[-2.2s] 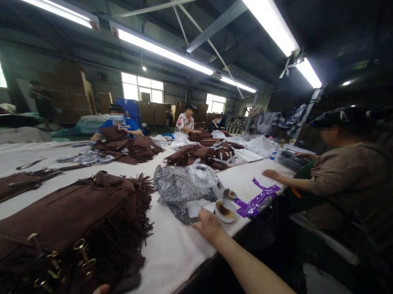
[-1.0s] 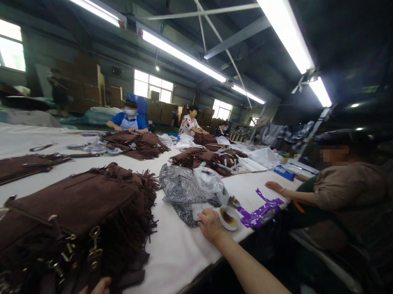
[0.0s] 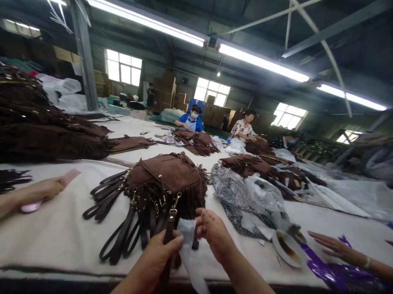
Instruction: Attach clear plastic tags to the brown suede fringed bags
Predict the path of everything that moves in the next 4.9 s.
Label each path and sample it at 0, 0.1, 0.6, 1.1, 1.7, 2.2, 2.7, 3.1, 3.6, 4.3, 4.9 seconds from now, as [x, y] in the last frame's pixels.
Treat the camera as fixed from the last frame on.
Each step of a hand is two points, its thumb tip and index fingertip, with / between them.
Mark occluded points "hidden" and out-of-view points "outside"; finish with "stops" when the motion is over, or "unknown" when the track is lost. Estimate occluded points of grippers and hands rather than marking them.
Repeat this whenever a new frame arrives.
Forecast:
long translucent plastic strip: [189, 249] [188, 252] [197, 267] [194, 271] [185, 260] [172, 238] [176, 225] [176, 212] [171, 240] [173, 223] [168, 231]
left hand: [185, 236]/[181, 242] [186, 237]/[183, 242] [178, 254]/[180, 255] [187, 244]/[188, 244] [169, 237]/[171, 244] [173, 202]/[177, 207] [174, 209]/[171, 206] [182, 220]/[182, 230] [179, 213]/[181, 223] [180, 223]/[180, 233] [177, 224]/[177, 235]
right hand: [201, 213]/[194, 218] [196, 227]/[193, 242] [195, 254]/[200, 262] [193, 259]/[192, 264] [182, 238]/[177, 235] [179, 211]/[176, 215] [180, 197]/[179, 201] [180, 190]/[181, 190] [174, 206]/[177, 198] unknown

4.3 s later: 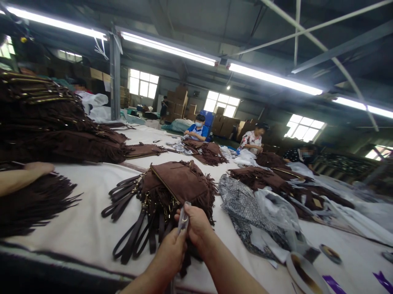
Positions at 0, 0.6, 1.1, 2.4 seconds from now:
long translucent plastic strip: [182, 226] [178, 233] [171, 255] [175, 232]
left hand: [189, 227]/[188, 238] [187, 227]/[185, 239] [182, 223]/[183, 236] [177, 229]/[178, 243]

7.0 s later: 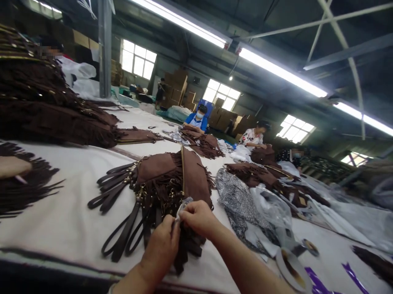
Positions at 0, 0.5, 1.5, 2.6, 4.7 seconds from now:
brown suede fringed bag: [196, 178] [193, 178] [199, 183] [198, 186] [202, 186]
long translucent plastic strip: [177, 220] [172, 223] [185, 225] [181, 239] [184, 241]
small piece of clear tape: [179, 215] [174, 217] [185, 229] hidden hidden
left hand: [177, 222]/[178, 228] [174, 226]/[171, 215] [188, 227]/[186, 229] [185, 229]/[182, 245] [190, 203]/[184, 213]
right hand: [183, 215]/[182, 223] [181, 216]/[180, 222] [190, 230]/[192, 228] [178, 230]/[180, 223] [226, 239]/[219, 235]

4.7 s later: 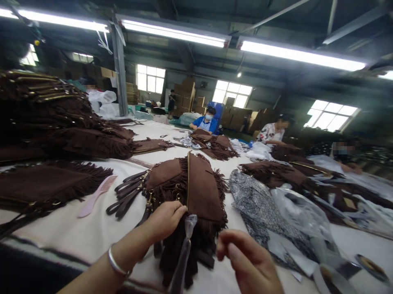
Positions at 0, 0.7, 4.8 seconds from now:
brown suede fringed bag: [204, 189] [212, 191] hidden
long translucent plastic strip: [185, 249] [203, 250] hidden
left hand: [191, 207]/[186, 218] [199, 222]/[201, 227] unknown
right hand: [228, 250]/[222, 243] [211, 233]/[209, 238] [270, 221]/[267, 225]

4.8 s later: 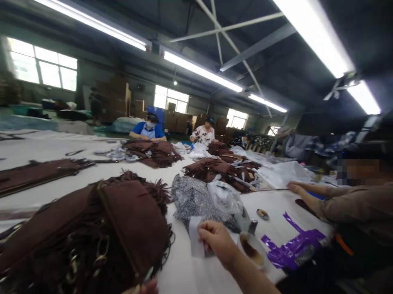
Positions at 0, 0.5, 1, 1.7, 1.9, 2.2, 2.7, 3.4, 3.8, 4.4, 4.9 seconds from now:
small translucent plastic tag: [197, 236] [151, 288] outside outside outside outside outside [135, 293] outside outside outside
right hand: [200, 228]/[198, 233] [157, 286]/outside outside outside outside outside outside outside [131, 291]/outside [130, 289]/outside [128, 284]/outside

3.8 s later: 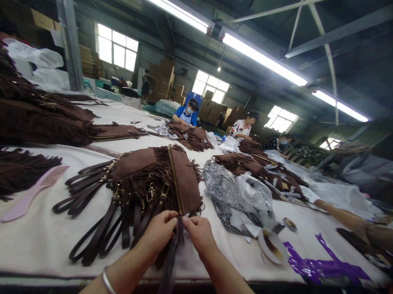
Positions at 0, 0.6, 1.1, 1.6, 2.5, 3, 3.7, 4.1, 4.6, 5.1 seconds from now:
small translucent plastic tag: [181, 227] [175, 229] [176, 234] [178, 228] [176, 229] [178, 221] [181, 220] [179, 220] [174, 223] [174, 222]
left hand: [181, 220]/[180, 215] [175, 213]/[173, 210] [184, 213]/[184, 228] [184, 214]/[181, 222] [184, 205]/[185, 227] [186, 216]/[182, 225] [186, 211]/[181, 221] [183, 216]/[179, 224] [177, 215]/[180, 221] [174, 206]/[178, 220]
right hand: [185, 218]/[187, 232] [183, 218]/[184, 231] [183, 214]/[186, 225] [190, 216]/[186, 218] [186, 212]/[184, 216] [187, 213]/[185, 217] [190, 220]/[183, 216] [191, 213]/[186, 216] [182, 219]/[179, 220] [182, 219]/[176, 218]

